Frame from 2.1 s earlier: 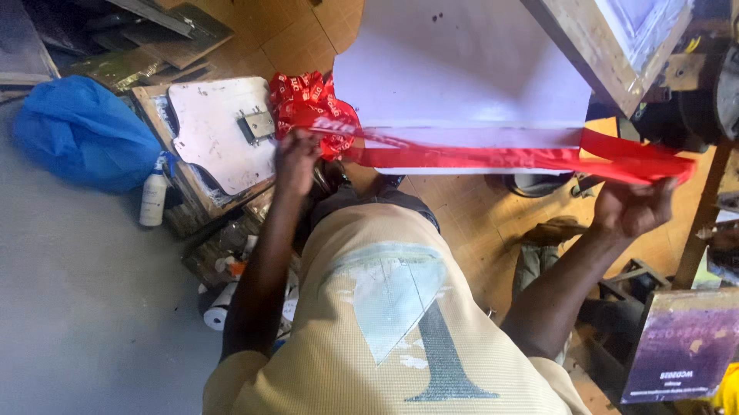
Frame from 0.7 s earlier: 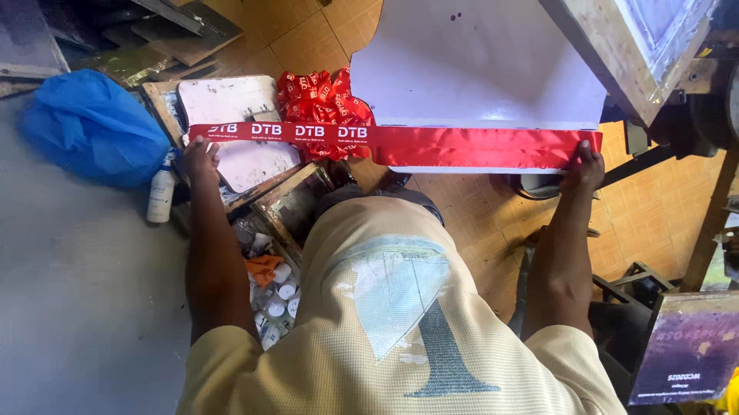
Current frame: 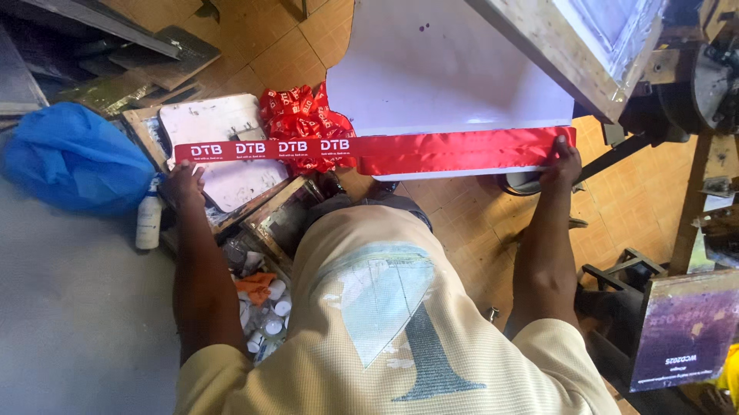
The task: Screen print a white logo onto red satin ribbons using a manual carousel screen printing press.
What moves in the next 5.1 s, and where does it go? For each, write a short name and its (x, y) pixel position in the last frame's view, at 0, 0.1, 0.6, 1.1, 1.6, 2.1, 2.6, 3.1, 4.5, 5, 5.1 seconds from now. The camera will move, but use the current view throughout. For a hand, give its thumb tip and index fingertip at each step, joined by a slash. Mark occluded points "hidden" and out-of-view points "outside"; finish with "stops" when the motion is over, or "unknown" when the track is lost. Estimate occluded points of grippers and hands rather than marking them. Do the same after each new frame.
red satin ribbon: (381, 145) (383, 145) (382, 145) (448, 143) (448, 143) (448, 143) (448, 143) hidden hidden hidden hidden
wooden-framed printing screen: (595, 32) (595, 32) (595, 32) (595, 32) (595, 32) outside outside (600, 0) (453, 88) (436, 82) (436, 85)
dark ink squeegee: hidden hidden hidden hidden outside outside outside outside (551, 125) (373, 130) (350, 134)
left hand: (184, 157)/(179, 158) (187, 156)/(181, 159) (188, 153)/(196, 149) (382, 173)/(381, 152) (393, 169)/(383, 145) (406, 182)/(399, 170) (364, 167)/(368, 171) (335, 142)/(337, 139) (337, 169)/(331, 158) (329, 166)/(325, 163) (330, 166)/(328, 167)
right hand: (564, 136)/(566, 142) (565, 134)/(568, 144) (564, 144)/(568, 147) (401, 157)/(400, 155) (551, 140)/(547, 139) (560, 83)/(572, 79) (528, 144)/(545, 131) (495, 179)/(497, 164) (534, 137)/(544, 130) (390, 150)/(397, 132) (361, 160)/(366, 144)

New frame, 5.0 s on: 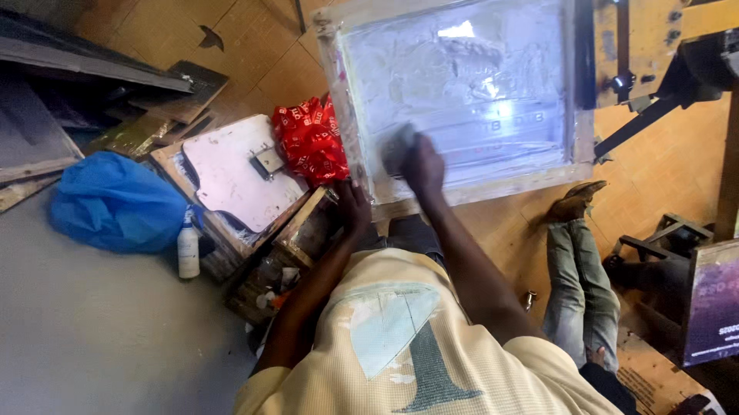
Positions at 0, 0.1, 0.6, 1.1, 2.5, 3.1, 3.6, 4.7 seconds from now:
wooden-framed printing screen: (456, 92) (457, 96) (445, 105) (448, 94) (446, 97) (450, 99) (462, 91) (543, 85)
dark ink squeegee: (400, 150) (378, 158) (558, 135) (376, 169) (353, 170) (552, 76) (575, 80) (575, 80)
left hand: (355, 183)/(350, 179) (355, 183)/(353, 184) (352, 179)/(355, 186) (348, 180)/(348, 182) (358, 184)/(358, 187) (353, 178)/(353, 192) (358, 186)/(362, 208) (384, 175)/(384, 173)
right hand: (412, 159)/(417, 141) (386, 173)/(388, 157) (558, 144)/(567, 143) (380, 186)/(388, 170) (375, 171)/(377, 160) (553, 72)/(570, 59) (397, 198)/(398, 173) (469, 242)/(459, 243)

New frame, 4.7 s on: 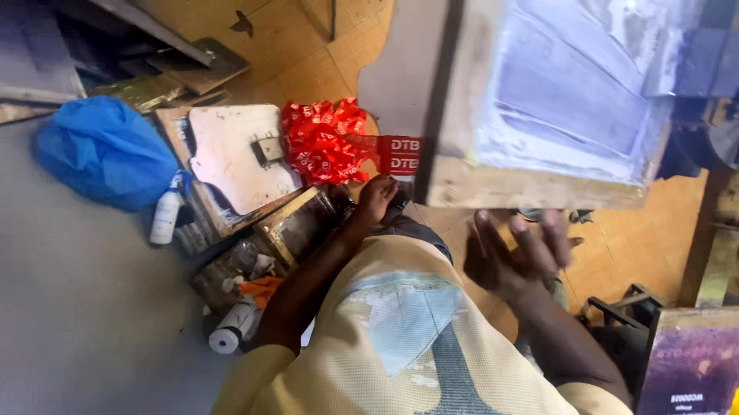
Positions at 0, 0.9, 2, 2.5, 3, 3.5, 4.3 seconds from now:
red satin ribbon: (402, 165) (465, 162) (473, 158) (418, 162) (412, 163) (409, 163) (474, 170)
wooden-framed printing screen: (572, 75) (694, 78) stops
left hand: (388, 176)/(388, 175) (385, 169)/(383, 169) (308, 156)/(300, 150) (242, 164)/(239, 160) (235, 164)/(230, 157) (234, 162)/(230, 161) (414, 184)/(418, 165)
right hand: (471, 228)/(462, 224) (605, 165)/(571, 162) (638, 175)/(638, 173) (577, 169)/(581, 172) (574, 169)/(577, 172) (572, 169)/(576, 178) (470, 184)/(462, 175)

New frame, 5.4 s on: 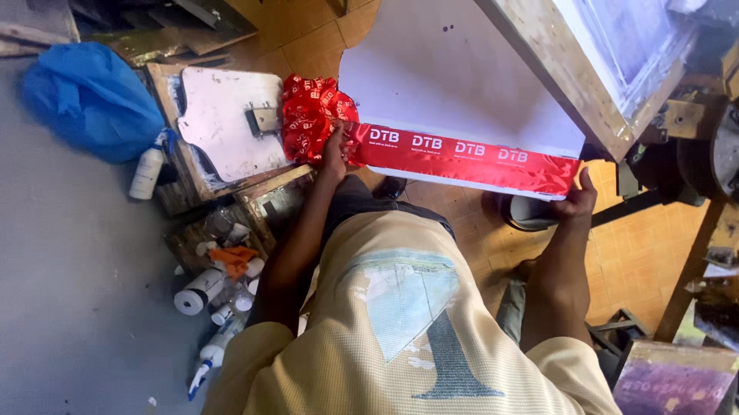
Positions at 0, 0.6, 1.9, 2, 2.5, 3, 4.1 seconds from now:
red satin ribbon: (448, 145) (471, 150) (385, 140) stops
left hand: (344, 119)/(350, 134) (362, 138)/(361, 145) (192, 114)/(196, 114) (195, 114)/(200, 113) (193, 121)/(198, 121) (195, 116)/(195, 118) (201, 124)/(200, 118)
right hand: (584, 165)/(562, 162) (603, 184)/(611, 171) (563, 165)/(563, 172) (565, 167)/(564, 171) (559, 167)/(564, 182) (565, 164)/(565, 180) (559, 167)/(567, 180)

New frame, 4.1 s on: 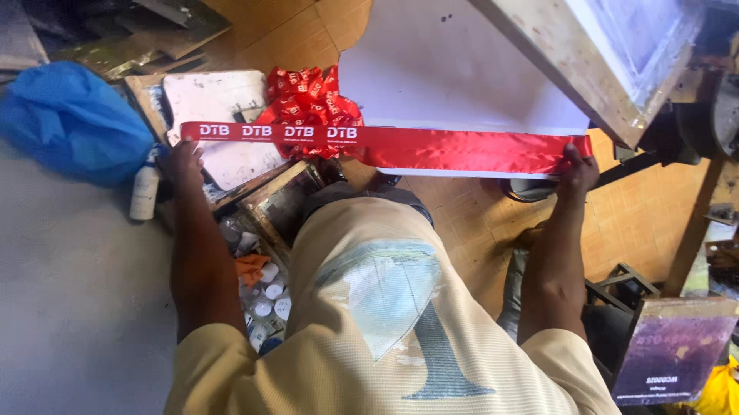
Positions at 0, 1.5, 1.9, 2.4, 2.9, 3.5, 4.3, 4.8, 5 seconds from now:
red satin ribbon: (387, 136) (462, 150) (462, 150) hidden hidden hidden hidden hidden hidden
wooden-framed printing screen: (612, 40) outside outside (544, 49) (462, 104) (451, 112) (454, 99) (451, 93) (445, 98)
dark ink squeegee: hidden outside outside outside (628, 103) (536, 104) (524, 133) (505, 146) (532, 141)
left hand: (191, 139)/(189, 132) (393, 169)/(388, 151) (368, 170)/(370, 165) (320, 152)/(329, 157) (344, 178)/(335, 185) (341, 170)/(340, 161) (336, 150)/(345, 155) (334, 147)/(344, 156) (328, 147)/(341, 156)
right hand: (567, 142)/(575, 155) (521, 101)/(545, 101) (566, 116)/(568, 110) (451, 246)/(458, 218) (640, 87)/(664, 93) (542, 108)/(545, 102) (533, 144)/(542, 133) (511, 161)/(518, 150) (534, 153)/(544, 148)

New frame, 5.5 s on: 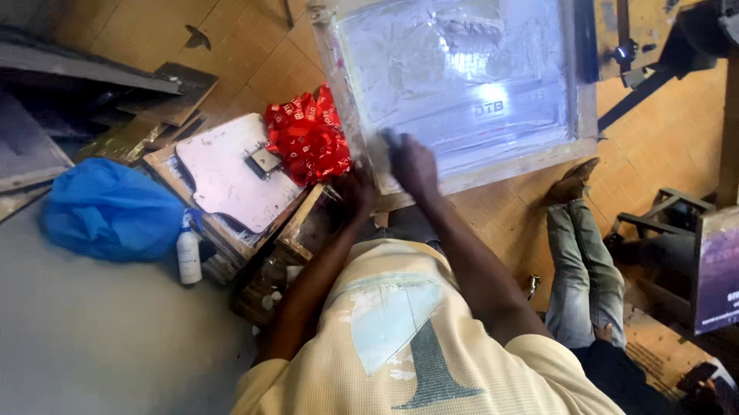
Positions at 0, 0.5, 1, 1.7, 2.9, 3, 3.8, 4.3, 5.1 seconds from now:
wooden-framed printing screen: (456, 81) (450, 88) (453, 81) (450, 87) (450, 83) (453, 79) (488, 77) (547, 112) (554, 14)
dark ink squeegee: (387, 148) (542, 120) (378, 153) (535, 105) (555, 61) (559, 50) (655, 71) (655, 71) hidden
left hand: (356, 165)/(355, 165) (351, 162)/(362, 166) (354, 160)/(359, 168) (356, 163)/(363, 169) (357, 162)/(365, 171) (358, 163)/(364, 172) (368, 192)/(368, 196) (392, 179)/(396, 181) (386, 163)/(384, 162)
right hand: (400, 155)/(398, 141) (541, 127)/(550, 122) (391, 167)/(394, 155) (536, 118)/(554, 108) (552, 62)/(563, 52) (556, 46)/(575, 40) (386, 258)/(382, 255) (445, 277)/(440, 277) (520, 121)/(543, 111)

